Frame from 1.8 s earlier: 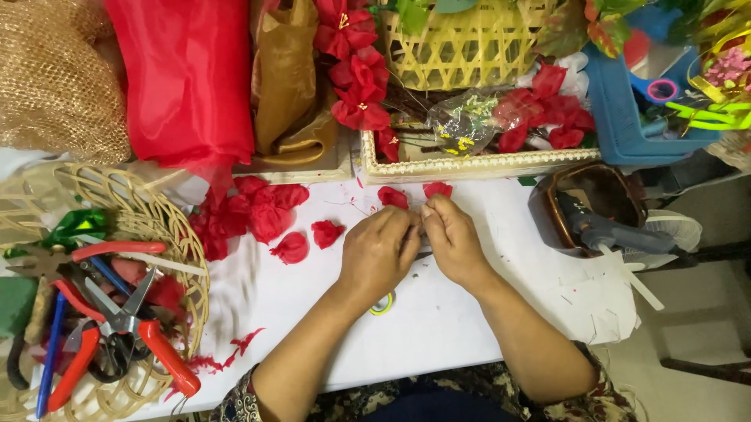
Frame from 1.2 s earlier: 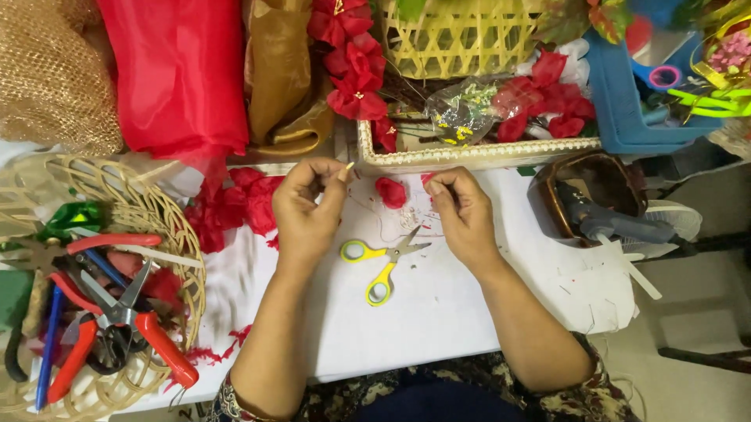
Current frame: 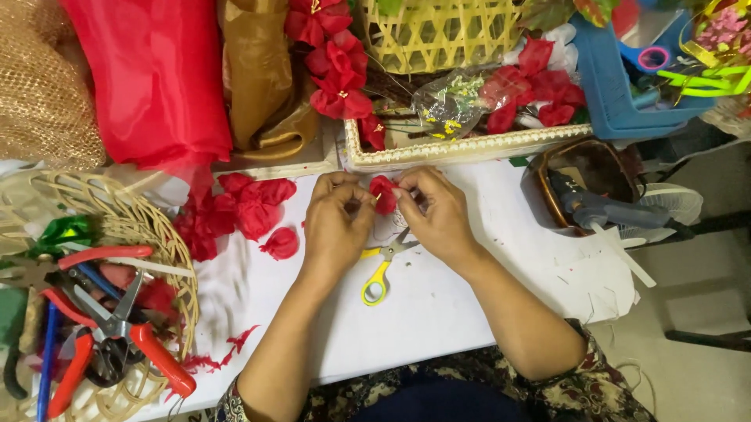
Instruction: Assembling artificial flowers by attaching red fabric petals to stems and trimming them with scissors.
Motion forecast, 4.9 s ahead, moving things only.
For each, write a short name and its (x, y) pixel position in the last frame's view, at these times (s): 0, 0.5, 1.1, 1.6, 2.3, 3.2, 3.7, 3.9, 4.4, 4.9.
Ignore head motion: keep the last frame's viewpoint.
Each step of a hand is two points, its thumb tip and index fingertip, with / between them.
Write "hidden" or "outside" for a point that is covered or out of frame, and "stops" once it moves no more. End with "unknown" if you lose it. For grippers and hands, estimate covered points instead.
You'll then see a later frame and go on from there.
red fabric petal: (383, 193) (381, 194) (379, 197) (376, 196) (383, 196) (387, 198) (385, 200) (385, 200) (383, 200) (352, 193)
left hand: (369, 204)/(369, 203) (375, 201)/(373, 203) (374, 205)/(372, 208) (374, 206)/(369, 208) (380, 209)/(375, 210) (383, 206)/(381, 191) (377, 207)/(378, 193) (381, 208)/(381, 196) (378, 205)/(377, 195) (348, 191)/(346, 179)
right hand: (397, 191)/(402, 192) (393, 195)/(399, 196) (392, 199)/(398, 197) (394, 198)/(389, 188) (392, 199)/(402, 173) (394, 199)/(402, 170) (391, 200)/(397, 167) (391, 203)/(397, 167) (391, 202)/(393, 169) (392, 260)/(385, 251)

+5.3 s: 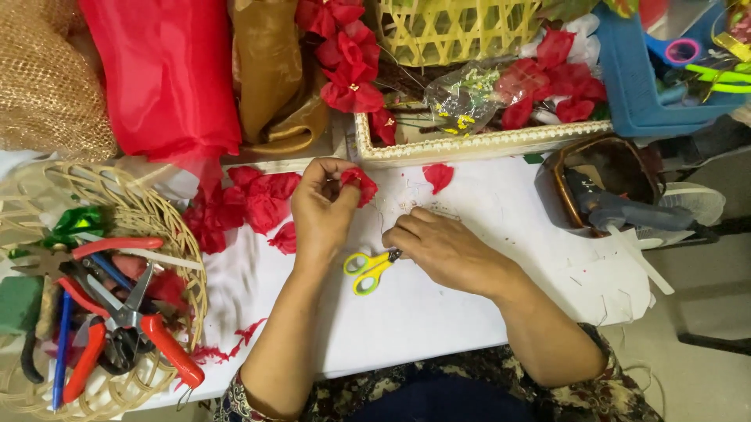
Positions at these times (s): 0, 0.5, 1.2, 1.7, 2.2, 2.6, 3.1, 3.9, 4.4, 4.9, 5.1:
yellow-handled scissors: (386, 259) (416, 217) (430, 202) (420, 202) (416, 214) (424, 204) (426, 199) (431, 193) (431, 193) (425, 198) (419, 204)
red fabric petal: (359, 185) (356, 183) (387, 202) stops
left hand: (353, 183)/(351, 171) (351, 182)/(348, 169) (383, 201)/(384, 181) (390, 203)/(392, 180) (393, 200)/(392, 185) (389, 198)/(387, 184) (396, 197)/(392, 181) stops
right hand: (403, 252)/(394, 246) (417, 225)/(416, 224) (425, 209)/(430, 195) (418, 206)/(416, 196) (410, 212)/(408, 203) (417, 209)/(416, 194) (419, 206)/(420, 189) (426, 204)/(426, 189) (427, 203)/(426, 189) (421, 206)/(416, 191) (415, 209)/(410, 195)

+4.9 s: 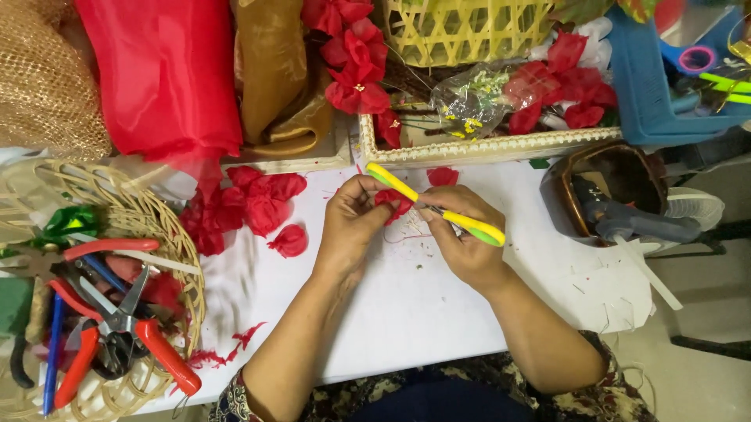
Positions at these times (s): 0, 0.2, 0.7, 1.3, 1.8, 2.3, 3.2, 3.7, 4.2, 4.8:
yellow-handled scissors: (432, 206) (427, 211) (428, 208) (436, 202) (440, 199) (442, 196) (441, 192) (439, 193) (432, 204) (464, 194)
red fabric petal: (393, 204) (391, 205) (388, 202) (392, 201) (394, 201) (395, 200) (396, 201) (395, 203) (396, 201) (379, 195)
left hand: (406, 206)/(399, 188) (402, 205)/(396, 189) (397, 205)/(394, 187) (398, 202)/(396, 184) (400, 201)/(397, 182) (401, 202)/(399, 181) (401, 201)/(398, 181) (402, 201)/(399, 182) (405, 199)/(400, 185) (388, 194)/(385, 170)
right hand: (428, 214)/(423, 199) (422, 217)/(417, 202) (421, 211)/(417, 199) (432, 210)/(433, 194) (434, 205)/(435, 191) (434, 203)/(435, 189) (436, 200)/(436, 185) (432, 201)/(435, 187) (429, 209)/(428, 194) (458, 198)/(458, 187)

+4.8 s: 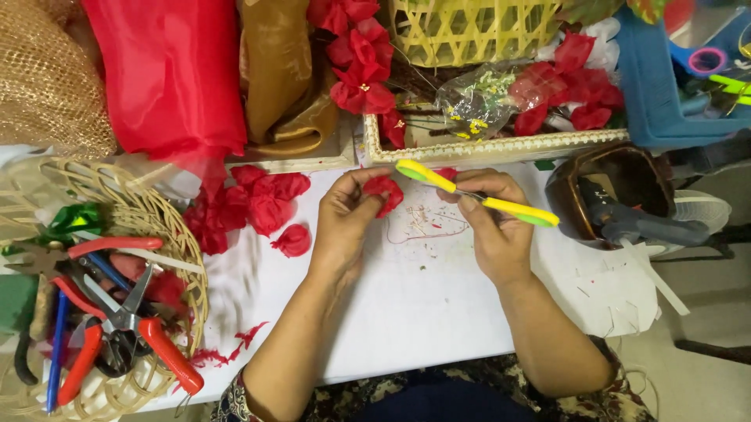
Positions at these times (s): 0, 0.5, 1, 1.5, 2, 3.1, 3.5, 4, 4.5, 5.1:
yellow-handled scissors: (469, 195) (404, 255) (364, 286) stops
red fabric petal: (383, 195) (342, 181) (352, 185) (372, 196) (404, 206) (427, 198) (436, 208) (440, 209) (433, 206) (421, 210)
left hand: (392, 194)/(389, 170) (346, 180)/(342, 153) (352, 187)/(354, 160) (368, 202)/(372, 175) (397, 215)/(401, 189) (405, 199)/(411, 182) (427, 212)/(411, 190) (430, 215)/(423, 202) (417, 206)/(413, 202) (407, 202)/(414, 201)
right hand: (462, 198)/(463, 188) (413, 254)/(397, 248) (370, 283)/(360, 274) (398, 242)/(388, 236) (415, 209)/(407, 200) (434, 197)/(432, 196) (423, 206)/(427, 197) (423, 214)/(432, 197) (429, 206)/(433, 198) (431, 209)/(432, 204)

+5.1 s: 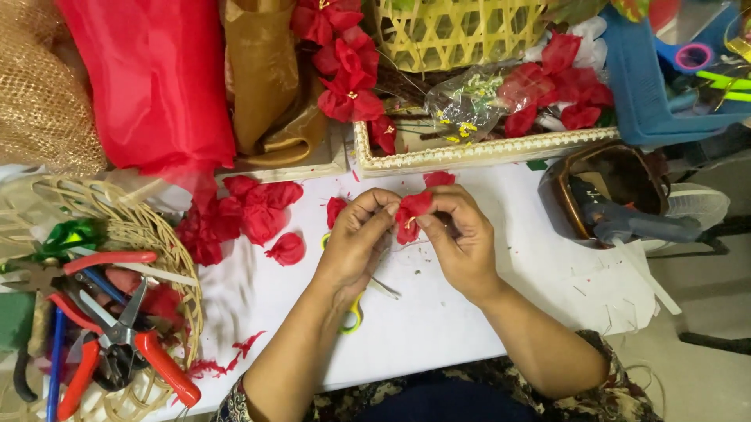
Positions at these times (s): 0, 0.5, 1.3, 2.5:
left hand: (398, 207)/(405, 205) (413, 215)/(411, 193) (396, 214)/(404, 195) (397, 213)/(406, 193)

